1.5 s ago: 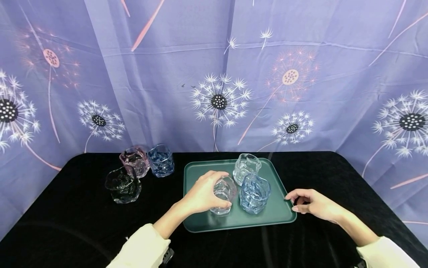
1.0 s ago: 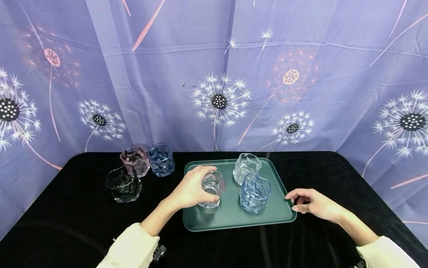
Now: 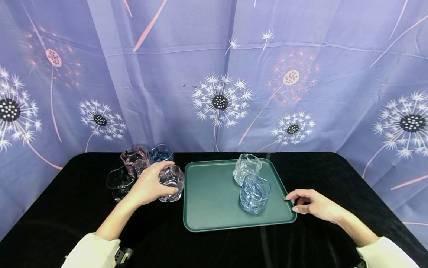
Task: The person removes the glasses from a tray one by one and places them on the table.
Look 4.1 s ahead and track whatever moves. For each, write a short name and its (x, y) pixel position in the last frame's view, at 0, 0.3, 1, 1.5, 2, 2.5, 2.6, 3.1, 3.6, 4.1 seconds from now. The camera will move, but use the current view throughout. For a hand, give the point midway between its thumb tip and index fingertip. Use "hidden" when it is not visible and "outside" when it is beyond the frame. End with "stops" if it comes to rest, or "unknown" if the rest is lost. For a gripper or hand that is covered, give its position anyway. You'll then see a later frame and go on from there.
pink textured glass: (171, 184) (162, 183) (158, 182) stops
left hand: (178, 176) (169, 174) (163, 173) (163, 172) (162, 172) (162, 172) (162, 172) (162, 168) (169, 164) (185, 162)

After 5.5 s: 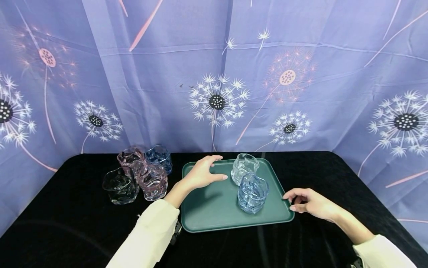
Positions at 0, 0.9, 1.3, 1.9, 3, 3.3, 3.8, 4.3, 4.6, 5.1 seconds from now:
clear textured glass: (245, 168) (245, 168) (245, 168) (247, 168) (247, 168) (246, 168) (244, 168) (239, 168) (235, 169) (230, 169)
left hand: (227, 166) (242, 161) (251, 160) (256, 160) (253, 161) (252, 161) (251, 160) (246, 160) (243, 160) (238, 161)

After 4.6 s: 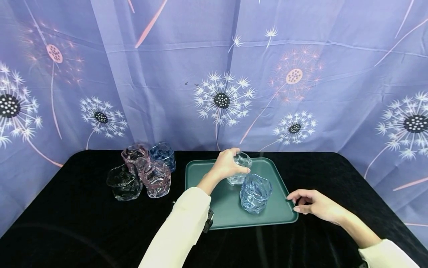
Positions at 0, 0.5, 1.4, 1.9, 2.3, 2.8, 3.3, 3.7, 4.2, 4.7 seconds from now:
clear textured glass: (239, 168) (233, 169) (219, 181) (200, 188) (187, 193) (173, 200) (149, 207) (128, 212) (110, 213) (108, 211)
left hand: (247, 160) (242, 160) (228, 172) (209, 179) (195, 184) (183, 192) (159, 197) (137, 202) (119, 202) (115, 201)

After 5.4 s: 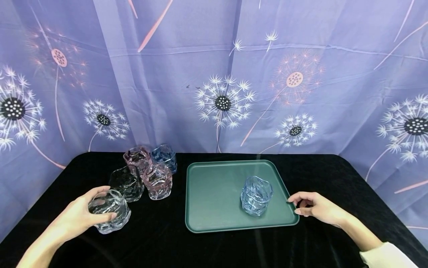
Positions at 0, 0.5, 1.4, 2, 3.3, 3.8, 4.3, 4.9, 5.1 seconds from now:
left hand: (115, 201) (114, 201) (109, 188) (142, 180) (207, 191) (223, 195) (241, 194) (260, 191) (264, 190)

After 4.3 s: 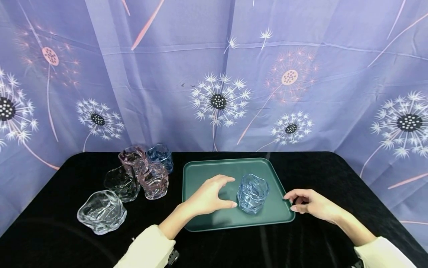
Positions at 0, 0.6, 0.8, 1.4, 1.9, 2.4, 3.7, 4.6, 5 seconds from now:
light blue textured glass: (253, 194) (253, 194) (253, 194) (253, 194) (254, 195) (252, 196) (224, 194) (188, 198) (171, 201)
left hand: (238, 192) (256, 189) (260, 188) (263, 188) (262, 189) (260, 191) (232, 188) (195, 190) (178, 193)

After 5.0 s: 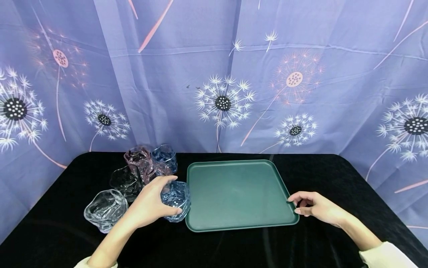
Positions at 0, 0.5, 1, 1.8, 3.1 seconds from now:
light blue textured glass: (175, 201) (164, 205) (154, 208) (150, 207) (149, 208)
left hand: (182, 193) (171, 196) (161, 199) (157, 198) (151, 186)

